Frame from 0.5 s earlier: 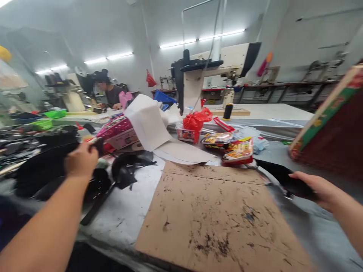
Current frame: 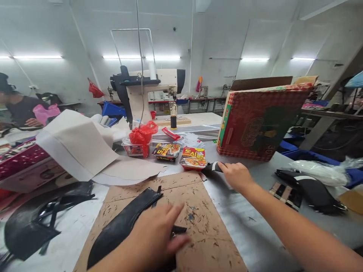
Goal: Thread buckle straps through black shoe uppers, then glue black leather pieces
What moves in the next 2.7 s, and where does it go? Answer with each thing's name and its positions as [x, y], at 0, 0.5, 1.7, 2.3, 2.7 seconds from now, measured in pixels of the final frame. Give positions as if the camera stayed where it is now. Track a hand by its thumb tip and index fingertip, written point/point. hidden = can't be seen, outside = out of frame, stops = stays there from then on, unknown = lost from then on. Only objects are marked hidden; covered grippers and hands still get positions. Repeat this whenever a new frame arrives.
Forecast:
black shoe upper with crossed straps: [122, 225] [139, 195] hidden hidden hidden
black leather heel piece with buckles: [216, 167] [226, 165] [243, 161] [239, 157] [243, 156]
red and yellow food box: [193, 157] hidden [166, 136] stops
crumpled clear plastic bag: [192, 141] [192, 141] [192, 141] [193, 140] [184, 111]
slim clear utensil packet: [202, 176] [202, 176] hidden [199, 139] [187, 95]
right hand: [225, 170]/[219, 165] [245, 170]/[229, 163] [248, 167]/[248, 164] [247, 162]/[249, 158] [254, 160]/[256, 155]

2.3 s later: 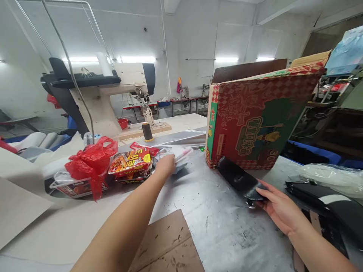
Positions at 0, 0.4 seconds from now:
crumpled clear plastic bag: [173, 160] [152, 120]
slim clear utensil packet: [181, 156] [145, 96]
left hand: [173, 162]/[173, 161] [146, 111]/[141, 111]
right hand: [254, 188]/[254, 179] [264, 186]/[264, 176]

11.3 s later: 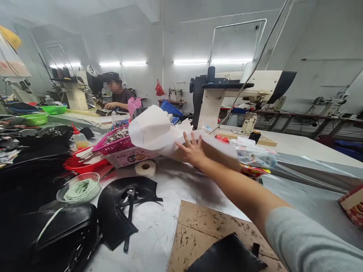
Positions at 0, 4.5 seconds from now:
long white paper sheet: [179, 140] [203, 130]
right hand: [186, 158]/[177, 142] outside

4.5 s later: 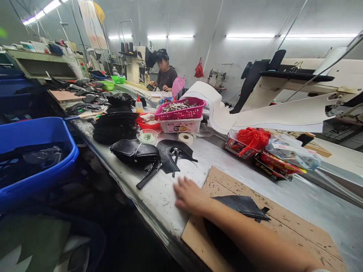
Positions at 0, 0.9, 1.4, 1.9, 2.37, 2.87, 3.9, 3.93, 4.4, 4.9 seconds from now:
right hand: [173, 217]/[164, 204] [168, 267]/[181, 262] outside unknown

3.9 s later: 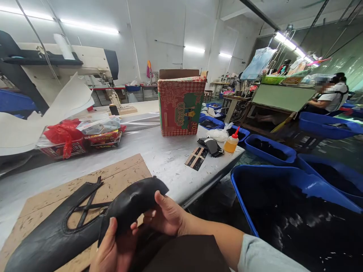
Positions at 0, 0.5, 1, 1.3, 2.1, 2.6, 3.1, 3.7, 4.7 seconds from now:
black shoe upper with crossed straps: [54, 230] [54, 230] [54, 230] [54, 230] [54, 230] [54, 230] [54, 230] [54, 230] [49, 245]
black leather heel piece with buckles: [133, 204] [147, 198] [159, 192] [228, 167] [230, 178] [227, 178] [224, 178] [248, 179] [208, 183]
right hand: [158, 191]/[141, 200] [204, 185]/[200, 189] [163, 191]/[163, 196] [219, 166]/[229, 158] [224, 175]/[233, 169] unknown

